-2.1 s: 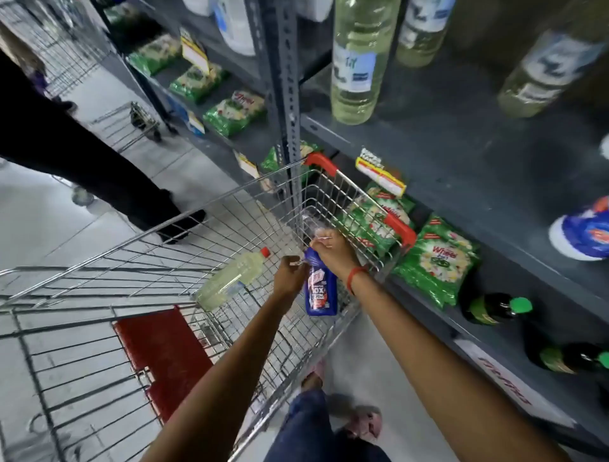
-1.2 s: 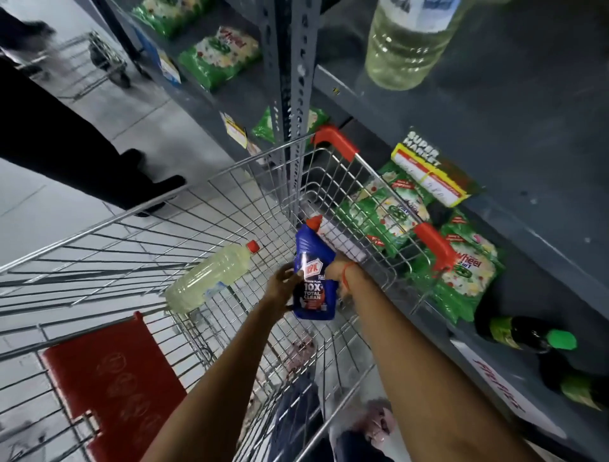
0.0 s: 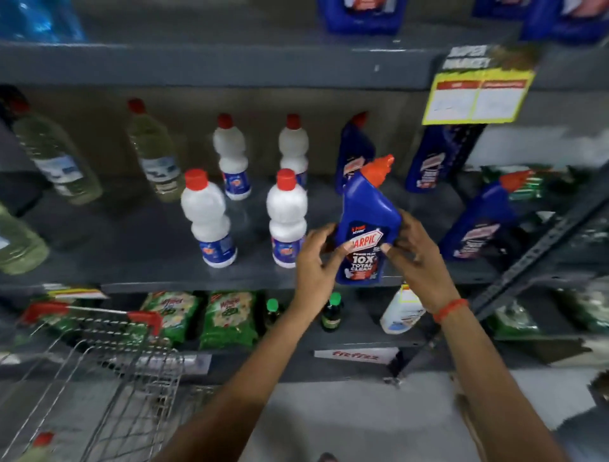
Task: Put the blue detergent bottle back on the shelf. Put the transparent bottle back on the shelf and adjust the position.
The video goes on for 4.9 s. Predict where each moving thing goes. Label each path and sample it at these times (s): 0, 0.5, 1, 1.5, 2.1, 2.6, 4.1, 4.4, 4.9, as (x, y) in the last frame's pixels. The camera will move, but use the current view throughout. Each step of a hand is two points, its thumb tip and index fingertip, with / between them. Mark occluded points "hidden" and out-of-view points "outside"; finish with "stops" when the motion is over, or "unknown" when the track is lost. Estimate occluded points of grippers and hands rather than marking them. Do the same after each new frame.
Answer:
blue Harpic detergent bottle: (366, 227) (379, 221) stops
transparent bottle with red cap: (36, 451) (36, 451) (36, 451) (36, 451) (36, 451) outside (30, 252) (110, 214) (116, 215)
left hand: (348, 243)/(340, 227) (364, 233)/(356, 219) (362, 234)/(353, 220) (268, 240)/(266, 218) outside outside (51, 324)/(50, 281) (102, 259)/(96, 229) (105, 256)/(102, 221)
right hand: (382, 247)/(391, 210) (393, 234)/(403, 205) (390, 234)/(400, 207) (309, 230)/(311, 210) outside outside (30, 288)/(35, 256) (118, 245)/(122, 216) (124, 246)/(132, 214)

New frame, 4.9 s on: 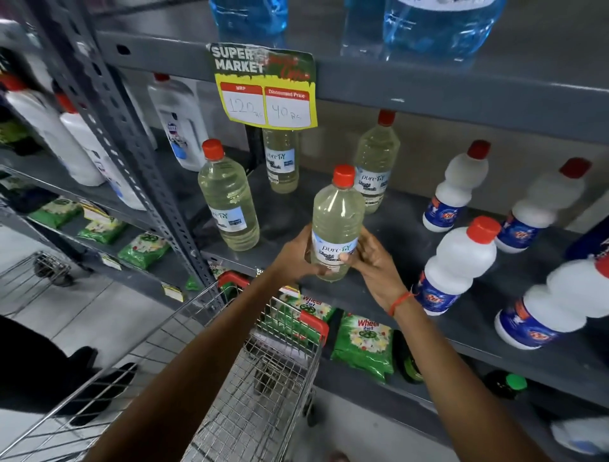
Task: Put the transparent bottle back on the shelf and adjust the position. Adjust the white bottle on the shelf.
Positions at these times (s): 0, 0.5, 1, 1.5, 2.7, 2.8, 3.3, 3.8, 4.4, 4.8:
white bottle with red cap: (457, 267) (457, 267) (457, 267) (457, 267) (457, 267) (457, 267) (457, 267) (441, 260) (441, 260) (453, 266)
white bottle with red cap: (557, 305) (557, 305) (557, 305) (557, 305) (557, 305) (557, 305) (557, 305) (544, 293) (550, 297) (561, 302)
left hand: (336, 273)/(321, 227) (259, 253)/(203, 236) (254, 241)/(219, 217) (255, 240)/(220, 215) (262, 246)/(214, 217) (271, 249)/(215, 226) (464, 330)/(404, 275) (458, 310)/(417, 274) (449, 310)/(415, 276) (487, 318)/(427, 286)
right hand: (343, 262)/(352, 228) (311, 272)/(343, 247) (312, 270)/(344, 249) (313, 271)/(348, 253) (305, 268)/(349, 243) (312, 269)/(359, 247) (505, 344)/(553, 333) (504, 338)/(540, 323) (506, 339)/(547, 322) (539, 343)/(584, 326)

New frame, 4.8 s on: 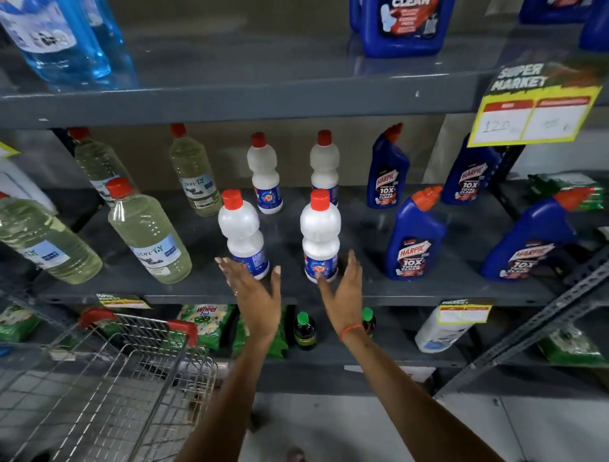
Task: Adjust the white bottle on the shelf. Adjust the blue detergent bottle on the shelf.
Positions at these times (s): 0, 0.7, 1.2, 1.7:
blue Harpic detergent bottle: (416, 237) (416, 237) (404, 232) (410, 233)
left hand: (279, 268)/(228, 258) (459, 259)/(380, 245) (441, 254)/(380, 241) (446, 257)/(383, 243)
right hand: (319, 274)/(350, 251) (490, 273)/(557, 262) (486, 268)/(551, 256) (487, 267)/(551, 257)

